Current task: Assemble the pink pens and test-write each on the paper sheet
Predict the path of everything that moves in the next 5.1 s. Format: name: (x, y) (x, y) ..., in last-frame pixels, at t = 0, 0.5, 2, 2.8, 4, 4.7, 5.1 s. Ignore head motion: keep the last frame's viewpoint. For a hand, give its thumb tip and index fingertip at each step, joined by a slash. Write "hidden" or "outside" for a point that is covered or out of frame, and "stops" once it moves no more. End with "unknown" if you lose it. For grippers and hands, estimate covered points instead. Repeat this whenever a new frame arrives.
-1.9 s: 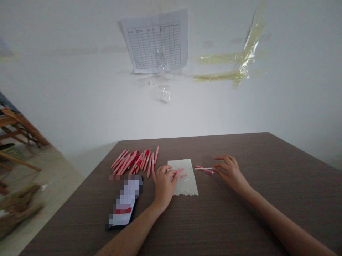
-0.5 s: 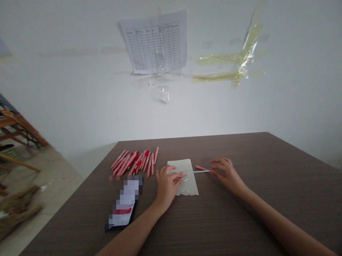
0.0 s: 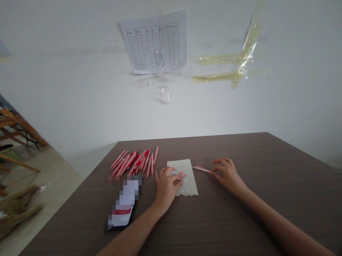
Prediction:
left hand: (181, 182)/(182, 180) (181, 182)/(182, 180) (178, 178)/(177, 171) (178, 179)/(176, 171) (180, 181)/(181, 179) stops
right hand: (212, 171)/(212, 173) (209, 179)/(212, 179) (219, 169)/(213, 164) (210, 177)/(210, 177) (213, 175)/(214, 178) stops

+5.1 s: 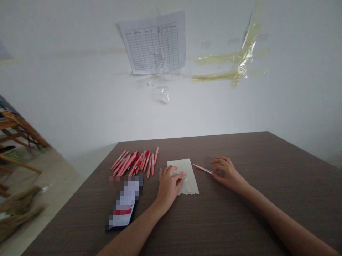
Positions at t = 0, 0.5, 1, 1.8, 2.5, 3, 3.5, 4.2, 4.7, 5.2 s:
white pen refill: (203, 169) (201, 169) (198, 176) (196, 179) (196, 179) (199, 174) stops
left hand: (181, 180)/(183, 178) (179, 176)/(181, 177) (180, 175)/(181, 175) (181, 179)/(184, 179) (183, 180)/(185, 179) (180, 177)/(181, 174) (177, 178)/(176, 178) (178, 176)/(179, 176) stops
right hand: (214, 173)/(214, 175) (212, 172)/(211, 174) (209, 176)/(208, 177) (208, 179)/(207, 179) (208, 177)/(205, 179) (210, 173)/(207, 173) stops

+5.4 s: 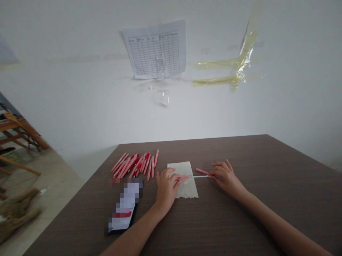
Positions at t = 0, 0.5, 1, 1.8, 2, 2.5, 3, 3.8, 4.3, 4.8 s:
white pen refill: (199, 176) (197, 180) (197, 180) (197, 181) (196, 180) (183, 172) stops
pink pen front barrel: (182, 178) (187, 181) (188, 182) (188, 182) (187, 181) (177, 175) stops
small pink pen plunger: (183, 178) (183, 178) (183, 178) (183, 178) (183, 178) (183, 178) (183, 178) (182, 179) (174, 178) (174, 178)
left hand: (179, 180)/(180, 178) (183, 183)/(186, 180) (185, 183)/(187, 182) (185, 183)/(187, 181) (185, 182)/(187, 180) (174, 177)/(175, 176) (173, 177)/(174, 176) (183, 179)/(181, 178) (177, 174)/(175, 175) (177, 174)/(176, 175)
right hand: (211, 175)/(208, 177) (208, 178)/(205, 179) (205, 181)/(202, 179) (206, 180)/(204, 182) (206, 179)/(204, 180) (209, 177)/(205, 174) (210, 176)/(206, 175) (206, 178)/(202, 177) (199, 183)/(192, 181) (195, 186)/(187, 182)

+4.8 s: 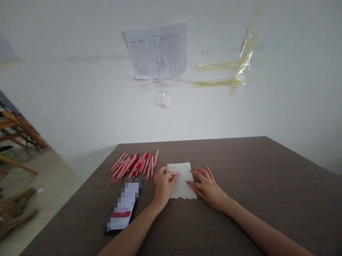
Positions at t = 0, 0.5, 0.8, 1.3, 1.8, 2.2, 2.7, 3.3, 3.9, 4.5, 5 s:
small pink pen plunger: (173, 178) (174, 180) (174, 180) (185, 181) (187, 183) (188, 184) (189, 185) (190, 185) (191, 186) (189, 182) (185, 180)
small white pen click piece: (186, 183) (191, 185) (192, 185) (193, 181) (193, 182) (193, 183) (193, 185) (193, 184) (194, 185) (193, 181) (189, 179)
left hand: (176, 175)/(175, 175) (178, 176)/(175, 177) (178, 176)/(177, 176) (183, 182)/(183, 182) (184, 184)/(185, 184) (185, 185)/(186, 184) (188, 186)/(188, 185) (189, 186)/(188, 186) (189, 187)/(189, 186) (186, 183)/(186, 182) (182, 179)/(183, 178)
right hand: (194, 187)/(186, 183) (195, 186)/(192, 188) (196, 184)/(194, 184) (198, 182)/(197, 182) (198, 183)/(196, 183) (198, 183)/(196, 182) (196, 184)/(195, 185) (196, 184)/(194, 186) (197, 185)/(196, 188) (201, 178)/(196, 176) (208, 176)/(206, 175)

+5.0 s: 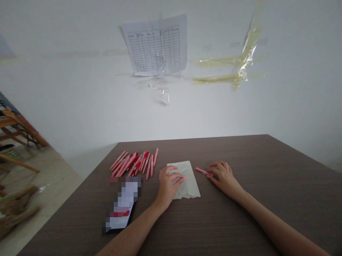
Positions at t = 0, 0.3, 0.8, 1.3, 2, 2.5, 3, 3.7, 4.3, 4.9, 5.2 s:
pink pen upper barrel with clip: (204, 172) (203, 172) (199, 176) (198, 177) (196, 180) (196, 179) (202, 167) (205, 166) (202, 171) stops
left hand: (183, 178)/(183, 177) (183, 177)/(182, 176) (183, 178)/(183, 177) (184, 179)/(184, 178) (186, 181)/(185, 181) (186, 182)/(185, 181) (182, 180)/(182, 180) (178, 179)/(177, 175) (177, 176)/(175, 176) (177, 176)/(178, 173) (177, 177)/(178, 174)
right hand: (208, 175)/(207, 173) (209, 173)/(207, 173) (207, 176)/(202, 174) (205, 177)/(201, 175) (202, 180)/(198, 178) (202, 180)/(198, 178) (207, 170)/(204, 170) (209, 168)/(206, 170) (208, 172)/(205, 173) stops

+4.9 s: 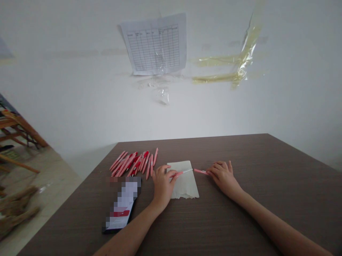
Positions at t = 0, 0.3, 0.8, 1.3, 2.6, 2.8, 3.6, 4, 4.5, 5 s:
white pen refill: (184, 172) (185, 173) (187, 176) (189, 177) hidden hidden hidden hidden hidden hidden
pink pen front barrel: (177, 174) (178, 175) (180, 176) (182, 178) stops
pink pen upper barrel with clip: (202, 171) (201, 172) (199, 175) (198, 177) stops
left hand: (176, 175)/(178, 172) (177, 176)/(178, 173) (179, 177)/(181, 175) (180, 178)/(182, 177) stops
right hand: (209, 172)/(206, 174) (208, 173)/(206, 173) (206, 175)/(204, 176) (206, 175)/(203, 176) (203, 181)/(200, 179) (204, 180)/(199, 178) (203, 180)/(203, 180) stops

